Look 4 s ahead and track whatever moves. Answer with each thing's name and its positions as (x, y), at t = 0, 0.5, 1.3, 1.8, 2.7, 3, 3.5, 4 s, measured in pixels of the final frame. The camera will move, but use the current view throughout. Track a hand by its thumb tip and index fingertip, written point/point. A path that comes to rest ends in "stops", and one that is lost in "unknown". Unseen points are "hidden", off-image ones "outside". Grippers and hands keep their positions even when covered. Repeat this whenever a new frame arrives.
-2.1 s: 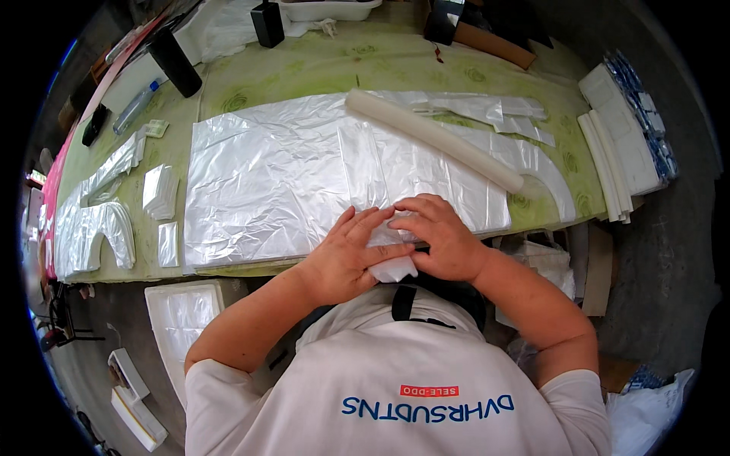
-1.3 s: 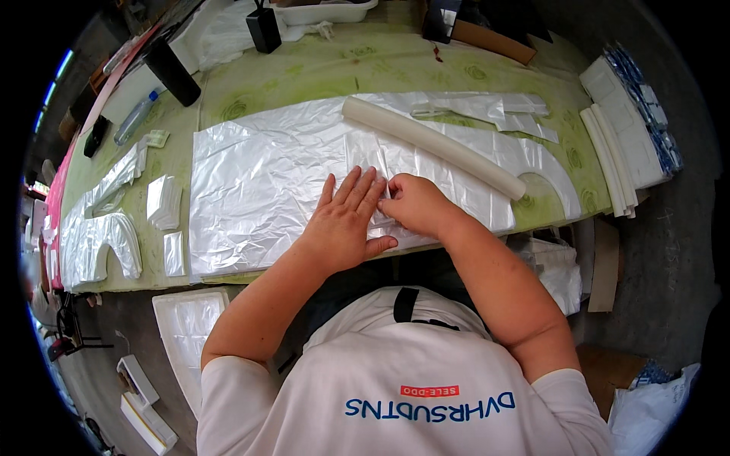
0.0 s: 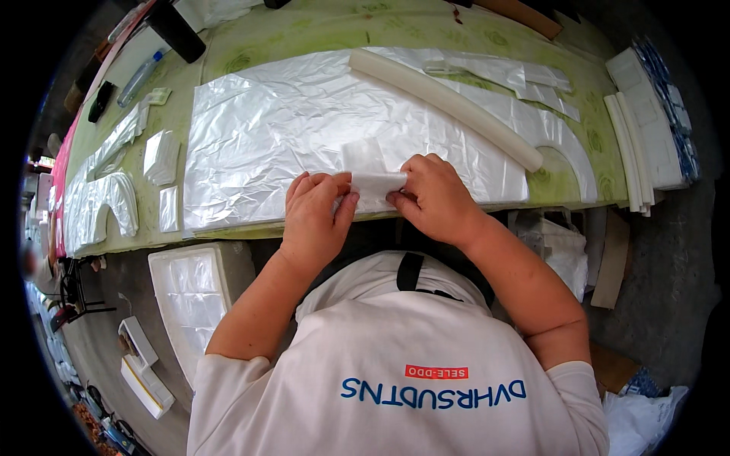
white plastic tube: (451, 101) (451, 101) (451, 101) (451, 101) (451, 101) (443, 95) (429, 129) (416, 151)
folded white plastic apron: (373, 181) (370, 175) (362, 222) (372, 241) (171, 199) (173, 200) (162, 204) (167, 207)
left hand: (348, 199)/(349, 184) (369, 205)/(363, 170) (352, 230)/(362, 221) (351, 253)/(346, 236) (165, 218)/(168, 205) (164, 220)/(170, 217) (168, 211)/(159, 198) (413, 182)/(428, 136)
right hand: (397, 201)/(400, 194) (385, 174)/(396, 173) (385, 218)/(377, 184) (386, 222)/(389, 205) (436, 204)/(437, 191) (499, 154)/(501, 124) (448, 205)/(462, 160) (435, 229)/(457, 184)

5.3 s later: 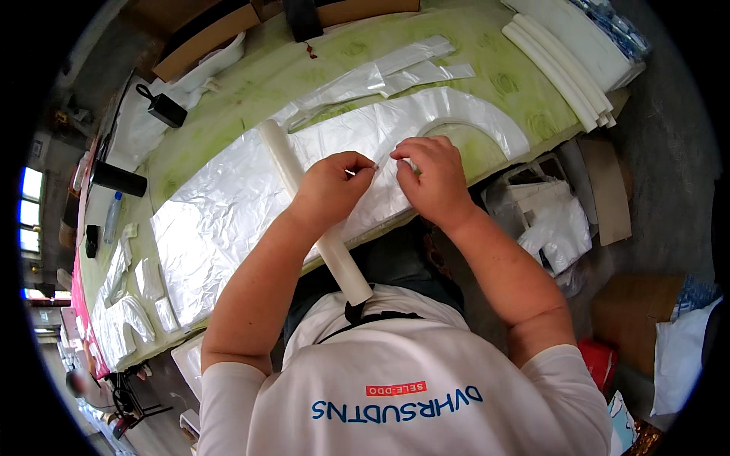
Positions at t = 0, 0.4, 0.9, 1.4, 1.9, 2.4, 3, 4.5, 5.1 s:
white plastic tube: (313, 210) (313, 210) (313, 210) (313, 210) (300, 218) (271, 235) (279, 232) (249, 249) (195, 279)
white plastic apron sheet: (371, 188) (365, 155) (332, 166) (322, 183) (322, 183) (307, 194) (344, 181) (277, 199) (247, 218)
left hand: (371, 174)/(368, 171) (373, 120)/(356, 111) (217, 173)/(210, 164) (263, 223)/(249, 195) (277, 228)/(275, 198) (271, 260)/(254, 230) (272, 262)/(258, 233) (255, 296)/(242, 263) (198, 292)/(168, 272)
right hand: (403, 166)/(399, 157) (399, 141)/(370, 113) (424, 113)/(441, 100) (406, 146)/(407, 137) (310, 296)/(292, 278) (296, 202)/(282, 175) (468, 65)/(492, 50) (291, 302)/(274, 302) (312, 298)/(296, 298)

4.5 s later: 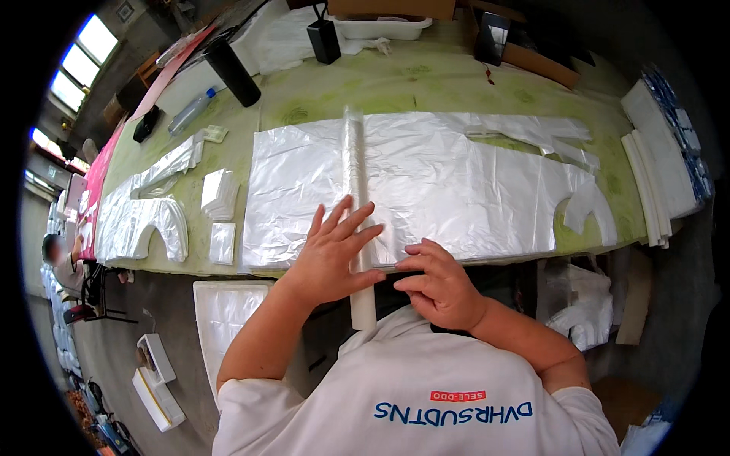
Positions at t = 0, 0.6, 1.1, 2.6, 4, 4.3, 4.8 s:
white plastic tube: (357, 219) (268, 219) (243, 218) (430, 229) (455, 234) (457, 242) (453, 245)
white plastic apron sheet: (422, 188) (370, 189) (251, 193) (428, 200) (448, 222) (449, 230) (445, 235)
left hand: (368, 272)/(375, 232) (280, 236)/(255, 198) (256, 237)/(224, 210) (457, 241)/(436, 197) (400, 116)/(388, 110) (415, 158)/(395, 146) (418, 152)/(408, 157)
right hand: (414, 293)/(402, 286) (435, 296)/(427, 291) (444, 294)/(436, 291) (463, 254)/(456, 263) (487, 291)/(491, 270) stops

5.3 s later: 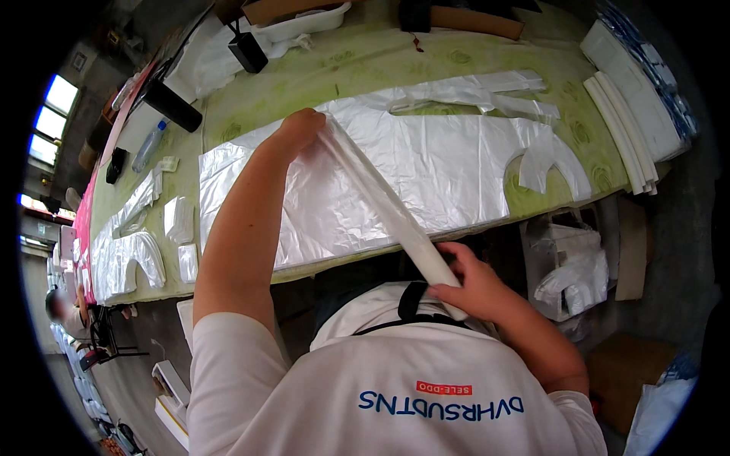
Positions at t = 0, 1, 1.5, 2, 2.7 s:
white plastic tube: (398, 221) (417, 196) (423, 128) stops
white plastic apron sheet: (382, 199) (373, 215) (365, 203) (369, 222) (371, 221)
left hand: (319, 117)/(321, 126) (369, 270)/(393, 231) (374, 267)/(402, 246) (365, 259)/(356, 206) (368, 257)/(358, 212)
right hand: (430, 294)/(441, 248) (495, 232)/(492, 198) (441, 193)/(430, 161) (398, 241)/(380, 218) (398, 244)/(386, 237)

